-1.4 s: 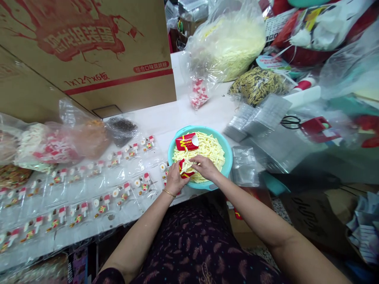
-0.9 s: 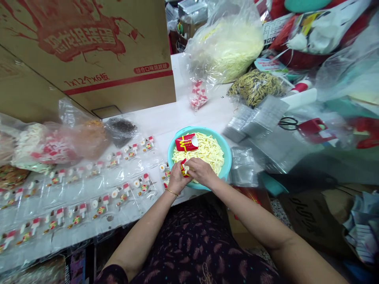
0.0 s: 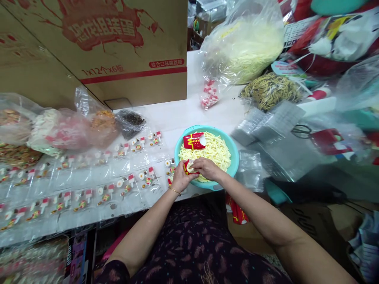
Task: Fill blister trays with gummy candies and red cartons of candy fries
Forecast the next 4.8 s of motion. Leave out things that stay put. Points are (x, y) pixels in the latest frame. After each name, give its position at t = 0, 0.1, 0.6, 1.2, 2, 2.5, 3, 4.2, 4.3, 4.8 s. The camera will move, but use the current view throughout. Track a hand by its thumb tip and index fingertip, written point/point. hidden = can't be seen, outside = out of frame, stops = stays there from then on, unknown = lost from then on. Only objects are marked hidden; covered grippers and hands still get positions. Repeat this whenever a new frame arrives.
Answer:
red fries carton: (188, 167) (188, 169) (193, 171) (193, 172) (192, 171) (166, 166) (156, 151) (158, 153) stops
left hand: (198, 175)/(189, 163) (199, 174)/(190, 164) (196, 171)/(193, 162) (198, 172)/(194, 164) (194, 172)/(191, 162) (173, 168)/(167, 157) (161, 166)/(162, 159) (165, 186)/(166, 179) (165, 185)/(166, 179) (186, 163)/(180, 148)
right hand: (194, 169)/(189, 172) (194, 169)/(190, 170) (205, 159)/(204, 157) (196, 166)/(195, 166) (209, 158)/(205, 158) (169, 164)/(168, 167) (156, 147)/(157, 149) (182, 190)/(178, 179) (180, 192)/(175, 180) (199, 143)/(198, 146)

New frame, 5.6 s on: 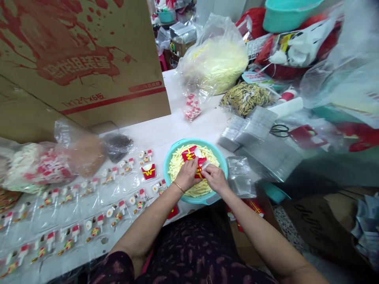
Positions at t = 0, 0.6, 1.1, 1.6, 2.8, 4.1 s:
red fries carton: (200, 168) (162, 194) (160, 194) (178, 183) (181, 183) (179, 181)
left hand: (202, 179)/(200, 157) (167, 200)/(155, 183) (166, 202)/(155, 185) (180, 193)/(174, 175) (185, 189)/(181, 174) (184, 187)/(179, 174)
right hand: (202, 172)/(201, 178) (188, 180)/(184, 171) (186, 176)/(182, 173) (188, 180)/(183, 174) (186, 185)/(182, 190) (183, 182)/(180, 186)

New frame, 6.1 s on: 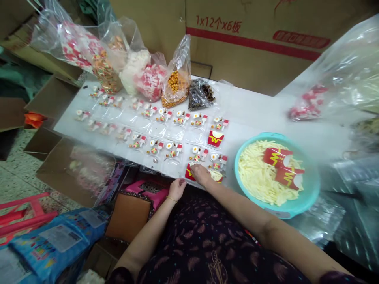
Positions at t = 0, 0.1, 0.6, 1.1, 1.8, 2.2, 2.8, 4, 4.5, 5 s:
red fries carton: (290, 177) (290, 177) (290, 177) (289, 173) (251, 196) (242, 181) (258, 175) (254, 174) (254, 173) (261, 174)
left hand: (186, 182)/(186, 181) (185, 182)/(185, 180) (192, 178)/(195, 170) (229, 182)/(232, 169) (253, 210)/(254, 182) (248, 194)/(246, 169) (258, 185)/(264, 166) (256, 183)/(261, 164) (256, 183)/(259, 164) (260, 184)/(266, 166)
right hand: (192, 170)/(191, 172) (193, 170)/(192, 171) (269, 179)/(265, 176) (286, 178)/(283, 180) (256, 179)/(258, 176) (265, 179)/(266, 182) (266, 180)/(266, 176) (279, 190)/(277, 185) (274, 185)/(272, 180) (277, 180)/(275, 171)

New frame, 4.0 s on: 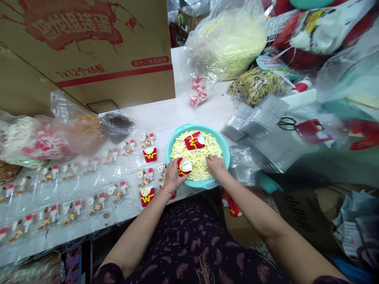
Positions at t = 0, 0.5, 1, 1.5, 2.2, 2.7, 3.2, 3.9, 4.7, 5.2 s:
red fries carton: (184, 167) (183, 167) (187, 165) (185, 165) (188, 164) (189, 169) (186, 171) (127, 211) (116, 211) (122, 212)
left hand: (188, 173)/(181, 158) (187, 174)/(180, 159) (191, 172)/(185, 157) (190, 171)/(185, 158) (192, 170)/(187, 156) (190, 166)/(185, 160) (189, 168)/(185, 162) (125, 208)/(124, 204) (115, 230)/(110, 231) (122, 221)/(118, 221)
right hand: (210, 164)/(208, 161) (206, 162)/(204, 160) (193, 163)/(192, 156) (190, 167)/(185, 160) (192, 163)/(188, 165) (196, 161)/(189, 162) (192, 165)/(188, 166) (168, 171)/(169, 168) (116, 209)/(118, 210) (122, 207)/(118, 205)

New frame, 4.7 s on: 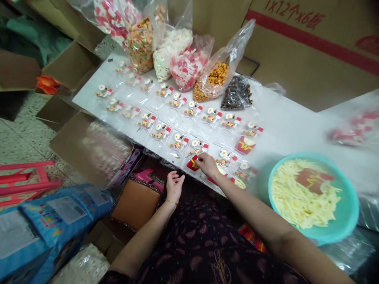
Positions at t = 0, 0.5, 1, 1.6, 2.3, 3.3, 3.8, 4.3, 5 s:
red fries carton: (314, 180) (314, 180) (314, 180) (314, 180) (314, 180) (314, 180) (315, 180) (280, 209) (211, 190)
red fries carton: hidden hidden hidden hidden hidden hidden hidden (279, 204) (318, 183)
left hand: (186, 176)/(178, 171) (188, 172)/(183, 168) (190, 172)/(183, 166) (195, 168)/(197, 166) (195, 168)/(197, 161) (211, 176)/(214, 169) (220, 178)/(222, 170) (284, 226)/(296, 199) (215, 199)/(217, 180)
right hand: (196, 162)/(195, 164) (197, 163)/(193, 158) (202, 170)/(195, 163) (199, 175)/(192, 171) (284, 197)/(276, 191) (231, 184)/(225, 182) (335, 191)/(335, 190) (290, 216)/(285, 222) (235, 192)/(228, 186)

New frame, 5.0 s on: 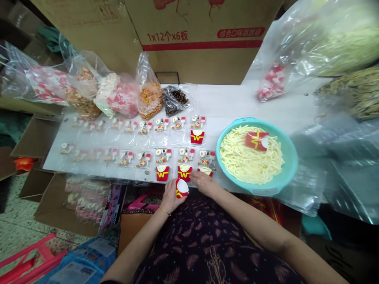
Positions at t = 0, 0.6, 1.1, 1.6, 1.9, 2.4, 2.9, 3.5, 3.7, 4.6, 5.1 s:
red fries carton: (182, 189) (180, 184) (179, 185) (183, 185) (183, 185) (183, 185) (198, 173) (223, 168) (227, 166) (239, 159) (239, 162)
left hand: (185, 195)/(179, 178) (182, 190)/(176, 174) (182, 191)/(176, 175) (183, 193)/(182, 175) (183, 193)/(182, 175) (184, 193)/(182, 174) (201, 182)/(196, 162) (227, 179)/(225, 156) (230, 177)/(229, 154) (242, 169)/(244, 149) (242, 170)/(244, 153)
right hand: (197, 181)/(191, 178) (187, 178)/(186, 177) (187, 180)/(188, 181) (187, 179)/(182, 175) (186, 175)/(183, 172) (184, 159)/(182, 160) (244, 169)/(246, 159) (245, 171)/(242, 166) (255, 167)/(254, 166) (247, 162)/(244, 156) (244, 164)/(238, 163)

